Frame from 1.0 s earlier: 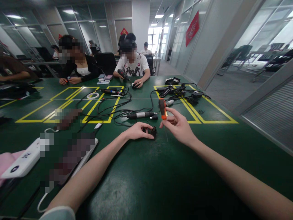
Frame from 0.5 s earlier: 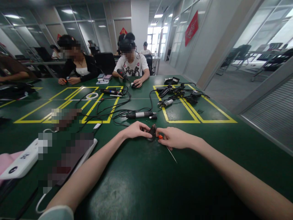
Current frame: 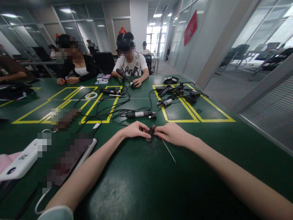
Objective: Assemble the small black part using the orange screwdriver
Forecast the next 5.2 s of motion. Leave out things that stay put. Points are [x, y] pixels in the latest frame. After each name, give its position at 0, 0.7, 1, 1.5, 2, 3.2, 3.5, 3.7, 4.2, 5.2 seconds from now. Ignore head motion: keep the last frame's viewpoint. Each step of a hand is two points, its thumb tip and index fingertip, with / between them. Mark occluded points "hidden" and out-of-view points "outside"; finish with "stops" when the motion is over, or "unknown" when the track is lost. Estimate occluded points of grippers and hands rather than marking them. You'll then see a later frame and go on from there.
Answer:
orange-handled screwdriver: [163, 141] [163, 141] [163, 141] [163, 141] [163, 140] [169, 148] [167, 145] [163, 139] stops
small black plastic cover: [149, 132] [149, 132] [150, 132] [149, 132] hidden hidden [141, 129] [141, 130] [139, 133] [135, 140]
left hand: [152, 139]/[151, 136] [152, 139]/[151, 136] [152, 139]/[151, 136] [152, 139]/[150, 137] [151, 137]/[152, 136] [152, 136]/[150, 137] [149, 138]/[149, 135] [148, 140]/[151, 134] [149, 136]/[152, 129] [140, 129]/[140, 127]
right hand: [155, 134]/[156, 135] [155, 134]/[155, 136] [155, 134]/[154, 137] [155, 133]/[155, 135] [154, 133]/[155, 135] [154, 133]/[155, 133] [155, 132]/[157, 136] [157, 129]/[159, 134] [154, 135]/[151, 131] [159, 137]/[154, 125]

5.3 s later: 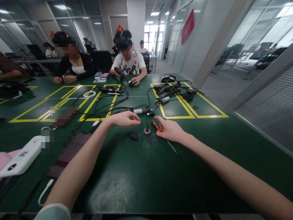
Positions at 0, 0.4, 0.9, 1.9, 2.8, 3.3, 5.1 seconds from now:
orange-handled screwdriver: [161, 133] [158, 142] [118, 153] stops
black part with round base: [147, 130] [147, 130] [147, 130] [147, 130] [147, 130] [147, 130] [247, 134]
left hand: [141, 125]/[140, 125] [141, 107]/[138, 117] [132, 106]/[132, 115] [138, 114]/[135, 120] [140, 116]/[137, 122] stops
right hand: [157, 132]/[153, 121] [153, 139]/[155, 135] [119, 143]/[123, 140] [173, 127]/[174, 129] [212, 129]/[219, 131] [151, 131]/[152, 132] [246, 123]/[255, 131]

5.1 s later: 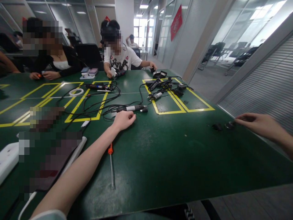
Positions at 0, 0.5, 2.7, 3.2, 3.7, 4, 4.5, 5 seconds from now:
black part with round base: [230, 125] hidden [233, 124] hidden hidden hidden [240, 122] [240, 122]
small black plastic cover: [217, 127] [215, 127] [238, 122] hidden hidden hidden hidden hidden
right hand: [230, 115]/[236, 121] [220, 130]/[208, 125] [228, 122]/[240, 125] unknown

